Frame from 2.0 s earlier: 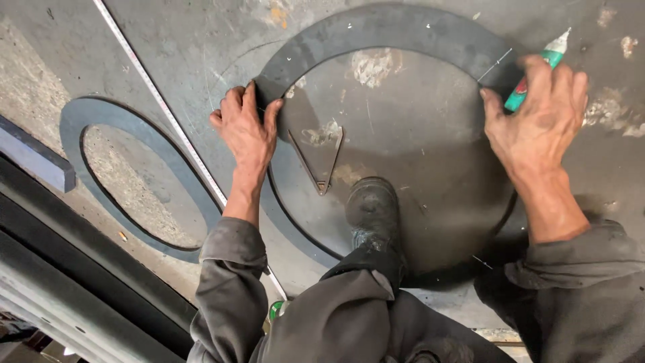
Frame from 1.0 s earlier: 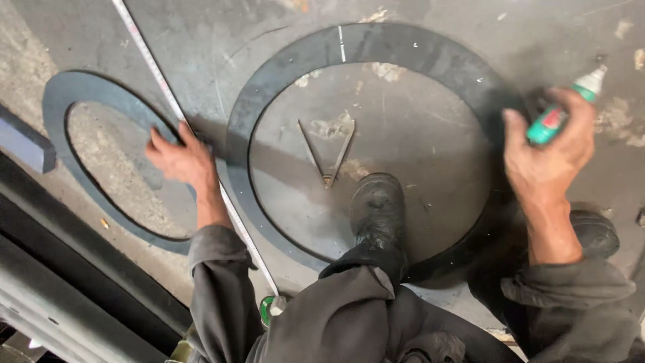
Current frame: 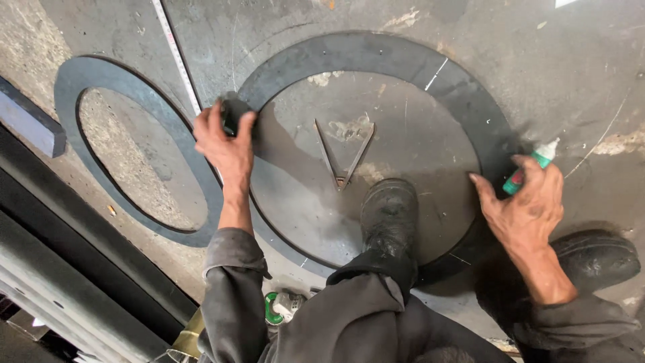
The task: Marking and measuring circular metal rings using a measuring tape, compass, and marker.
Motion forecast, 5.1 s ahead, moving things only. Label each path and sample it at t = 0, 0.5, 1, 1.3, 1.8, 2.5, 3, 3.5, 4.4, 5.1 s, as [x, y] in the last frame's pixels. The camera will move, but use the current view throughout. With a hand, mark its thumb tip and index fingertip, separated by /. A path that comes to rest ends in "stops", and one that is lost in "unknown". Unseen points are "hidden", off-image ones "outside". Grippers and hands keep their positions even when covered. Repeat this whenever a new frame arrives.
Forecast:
green marker with white tip: [530, 167] [511, 153] [513, 150] [542, 140] [537, 129] [530, 116] stops
white measuring tape strip: [195, 107] [177, 100] [245, 106] [227, 96] stops
metal divider compass: [343, 158] [343, 158] [343, 158] [343, 158] [343, 158] [380, 178] [385, 180] [389, 180] [386, 189] [392, 182]
left hand: [257, 119]/[225, 100] [185, 119]/[183, 121] [277, 68]/[264, 52] [314, 132]/[293, 141] [335, 158]/[332, 155] [241, 111]/[251, 122] [241, 113]/[250, 122] [239, 113]/[249, 119] [305, 70]/[303, 79] [360, 65]/[347, 82]
right hand: [477, 175]/[520, 161] [472, 167]/[497, 151] [476, 165]/[503, 150] [480, 164]/[524, 137] [466, 144]/[477, 139] [409, 161]/[407, 160] [415, 166]/[411, 168] [420, 171]/[414, 174] [414, 179]/[408, 179] [420, 173]/[413, 173]

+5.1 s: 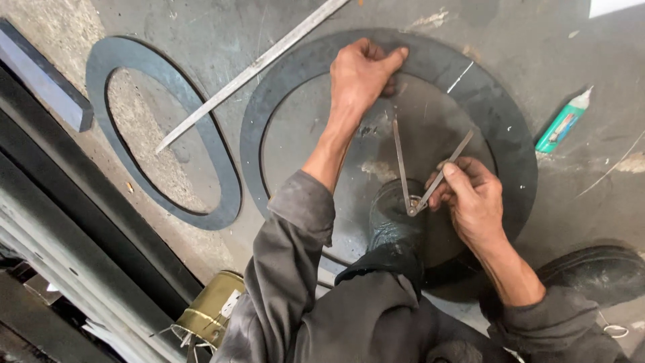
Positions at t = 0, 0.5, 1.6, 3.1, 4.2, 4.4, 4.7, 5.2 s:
metal divider compass: [424, 173] [421, 114] [416, 92] [419, 92] [418, 88] [418, 86] [417, 85] [418, 91]
left hand: [404, 49]/[386, 66] [365, 60]/[376, 78] [387, 51]/[393, 54] [391, 49]/[395, 53] [394, 41]/[393, 60] [395, 39]/[393, 60] [391, 41]/[391, 64] [388, 47]/[393, 65]
right hand: [449, 168]/[441, 168] [445, 112]/[435, 116] [438, 101]/[430, 106] [439, 100]/[431, 106] [443, 97]/[434, 101] [444, 94]/[433, 100] [446, 92]/[435, 96] [447, 92]/[438, 97]

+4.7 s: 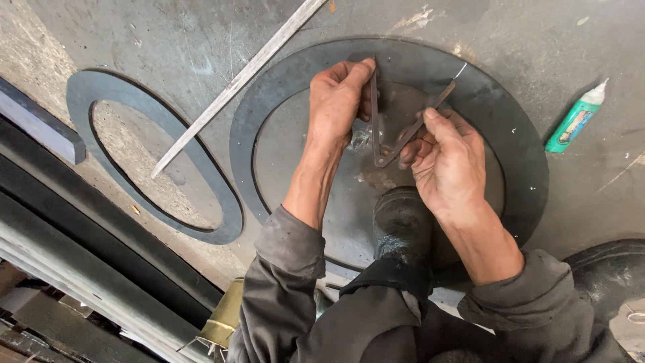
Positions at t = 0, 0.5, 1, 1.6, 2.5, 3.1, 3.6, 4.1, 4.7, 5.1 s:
metal divider compass: [399, 118] [402, 121] [374, 128] [333, 115] [332, 116] [338, 117] [339, 118] [331, 127] [296, 137] [299, 138]
left hand: [369, 59]/[372, 82] [367, 64]/[375, 82] [335, 78]/[346, 82] [290, 74]/[302, 78] [291, 75]/[302, 81] [299, 74]/[310, 87] [298, 82]/[314, 89] [288, 95]/[300, 100] [255, 115]/[267, 118] [255, 114]/[269, 118]
right hand: [434, 111]/[423, 116] [435, 110]/[426, 115] [401, 115]/[397, 117] [353, 98]/[351, 104] [353, 100]/[349, 106] [361, 96]/[356, 103] [359, 95]/[355, 104] [343, 104]/[342, 110] [302, 119]/[307, 122] [306, 119]/[312, 123]

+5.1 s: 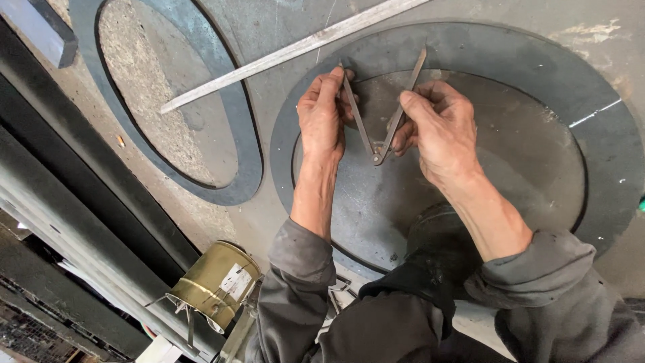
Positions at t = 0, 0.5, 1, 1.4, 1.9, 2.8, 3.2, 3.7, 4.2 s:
metal divider compass: [381, 112] [367, 116] [355, 119] [351, 123] [318, 147] [313, 139] stops
left hand: [336, 70]/[348, 79] [339, 67]/[352, 78] [343, 72]/[356, 83] [346, 80]/[360, 89] [319, 114]/[329, 120] stops
right hand: [406, 93]/[404, 100] [408, 91]/[406, 100] [411, 84]/[405, 93] [413, 82]/[410, 92] [369, 112]/[371, 113] stops

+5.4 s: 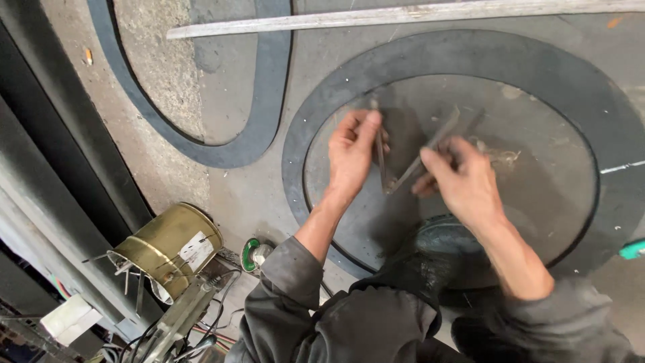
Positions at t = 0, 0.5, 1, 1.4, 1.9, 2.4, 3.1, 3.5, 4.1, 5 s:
large dark metal ring with white marks: [464, 167] [464, 167] [472, 166] [418, 191] [304, 151] stops
green marker with white tip: [634, 249] [634, 249] outside [593, 311] hidden outside [246, 206] [255, 131] [243, 134] hidden
white measuring tape strip: [388, 15] [388, 15] [388, 15] [388, 15] [388, 15] [172, 222] [261, 155] [272, 138] [281, 138] [288, 139]
metal divider compass: [405, 151] [303, 131] stops
left hand: [371, 113]/[378, 120] [413, 120]/[402, 116] [350, 104]/[332, 70] [408, 114]/[422, 70] unknown
right hand: [428, 154]/[429, 156] outside [644, 171]/outside [577, 282]/[598, 269] outside outside [463, 109]/[480, 89] [434, 85]/[434, 75] [428, 95]/[427, 88] unknown

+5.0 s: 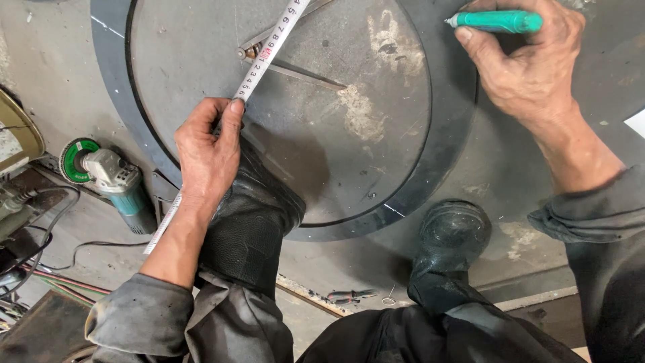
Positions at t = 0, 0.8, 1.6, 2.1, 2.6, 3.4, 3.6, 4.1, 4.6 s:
large dark metal ring with white marks: [283, 81] [283, 81] [283, 81] [283, 81] [283, 81] [323, 128] [330, 141] [338, 149] [338, 149]
green marker with white tip: hidden [495, 19] [499, 16] hidden hidden [517, 125] [513, 108] [531, 81] [628, 87]
white measuring tape strip: [263, 58] [257, 62] [254, 60] [251, 58] [252, 57] [175, 61] [176, 59] [217, 67] [231, 50]
left hand: [239, 103]/[237, 112] [237, 100]/[235, 109] [234, 100]/[231, 109] [231, 100]/[229, 108] [231, 104]/[227, 111] [197, 117]/[186, 122] [199, 114]/[189, 120] [227, 125]/[219, 126] [218, 127]/[220, 146]

